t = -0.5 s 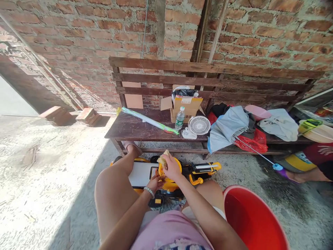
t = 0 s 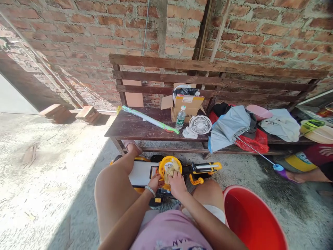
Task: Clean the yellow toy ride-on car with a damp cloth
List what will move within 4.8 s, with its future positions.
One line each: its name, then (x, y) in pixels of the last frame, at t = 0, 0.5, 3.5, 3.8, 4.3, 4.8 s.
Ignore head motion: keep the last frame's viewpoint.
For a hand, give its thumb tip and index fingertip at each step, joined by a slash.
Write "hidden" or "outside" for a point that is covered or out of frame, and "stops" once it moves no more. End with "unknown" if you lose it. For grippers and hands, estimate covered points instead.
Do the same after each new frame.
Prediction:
yellowish patterned cloth: (169, 172) (175, 155) (169, 177) (179, 171) (168, 158) (173, 177)
left hand: (163, 174)/(162, 173) (157, 172)/(163, 172) (158, 169)/(165, 169) (163, 173)/(163, 174) (165, 175)/(164, 175) (163, 177)/(162, 166)
right hand: (172, 183)/(168, 177) (173, 162)/(172, 153) (169, 187)/(161, 183) (183, 178)/(176, 169) (170, 169)/(167, 163) (178, 190)/(172, 180)

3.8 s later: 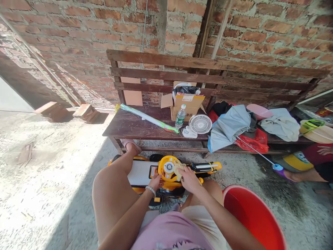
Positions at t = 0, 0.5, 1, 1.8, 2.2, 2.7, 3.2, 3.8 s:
yellowish patterned cloth: (180, 171) (169, 158) (174, 177) (196, 169) (214, 165) (210, 167) (209, 172) hidden
left hand: (163, 173)/(163, 173) (165, 175)/(164, 175) (163, 177)/(162, 166) (161, 182)/(167, 170) stops
right hand: (183, 178)/(176, 169) (170, 169)/(168, 162) (178, 190)/(172, 179) (196, 163)/(194, 161) (212, 168)/(210, 164) (208, 175)/(209, 169) (213, 174)/(207, 166) (198, 165)/(194, 164)

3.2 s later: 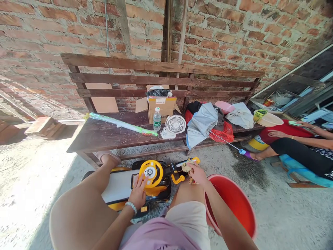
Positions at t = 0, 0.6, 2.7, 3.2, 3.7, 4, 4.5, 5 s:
yellowish patterned cloth: (188, 169) hidden (187, 171) (190, 179) (183, 166) (179, 160) (183, 168) (171, 166)
right hand: (192, 170)/(186, 163) (178, 164)/(175, 164) (188, 176)/(185, 172) (192, 176)/(192, 171) unknown

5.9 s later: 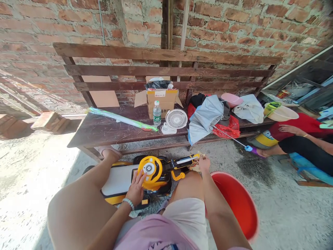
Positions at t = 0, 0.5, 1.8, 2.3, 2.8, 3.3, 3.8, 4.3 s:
yellowish patterned cloth: (197, 162) (196, 160) (162, 182) (162, 196) (154, 194) (154, 188) (140, 197) hidden
left hand: (139, 188)/(146, 173) (141, 187)/(147, 172) (141, 187)/(147, 172) (142, 188)/(147, 172) (142, 188)/(147, 173) (142, 187)/(147, 173) (136, 173)/(141, 172) (137, 174)/(141, 174)
right hand: (201, 154)/(200, 155) (198, 153)/(197, 152) (159, 187)/(155, 178) (165, 180)/(165, 177) (154, 186)/(152, 178) (159, 188)/(153, 181) (142, 196)/(137, 193) unknown

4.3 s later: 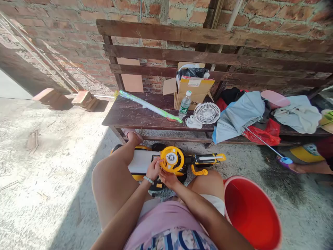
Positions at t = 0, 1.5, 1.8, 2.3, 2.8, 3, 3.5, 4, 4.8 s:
yellowish patterned cloth: hidden (178, 153) (175, 173) (179, 144) (169, 164) (171, 171) (176, 154) (166, 150) (187, 166)
left hand: (160, 161)/(163, 161) (166, 166)/(167, 163) (165, 165)/(166, 163) (155, 156)/(162, 158) (154, 161)/(160, 159) (154, 160)/(160, 158) (157, 161)/(160, 160) (157, 160)/(162, 160) (164, 163)/(161, 162)

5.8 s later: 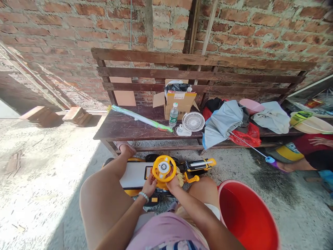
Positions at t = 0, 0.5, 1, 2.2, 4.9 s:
yellowish patterned cloth: (177, 186) (174, 193) (178, 171) (174, 174) (198, 156)
left hand: (160, 179)/(157, 176) (159, 177)/(157, 175) (158, 175)/(154, 169) (159, 184)/(161, 173) (162, 183)/(163, 168)

